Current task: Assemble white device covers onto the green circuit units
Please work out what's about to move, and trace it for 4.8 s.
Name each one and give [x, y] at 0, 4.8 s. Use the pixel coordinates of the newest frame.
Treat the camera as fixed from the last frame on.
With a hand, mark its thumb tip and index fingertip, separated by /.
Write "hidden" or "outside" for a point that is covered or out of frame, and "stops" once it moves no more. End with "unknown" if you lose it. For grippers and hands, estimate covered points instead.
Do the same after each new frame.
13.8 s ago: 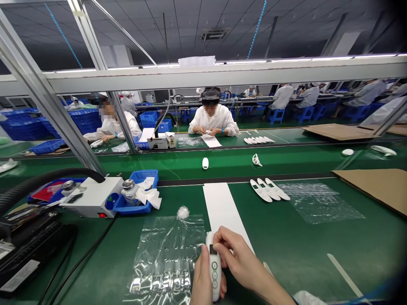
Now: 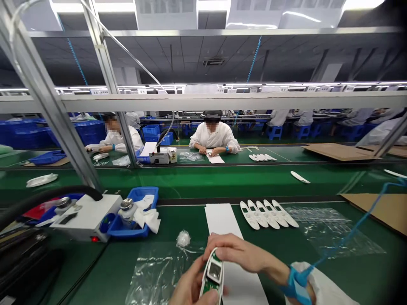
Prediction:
white device cover: [249, 215] outside
right hand: [215, 245]/[206, 254] outside

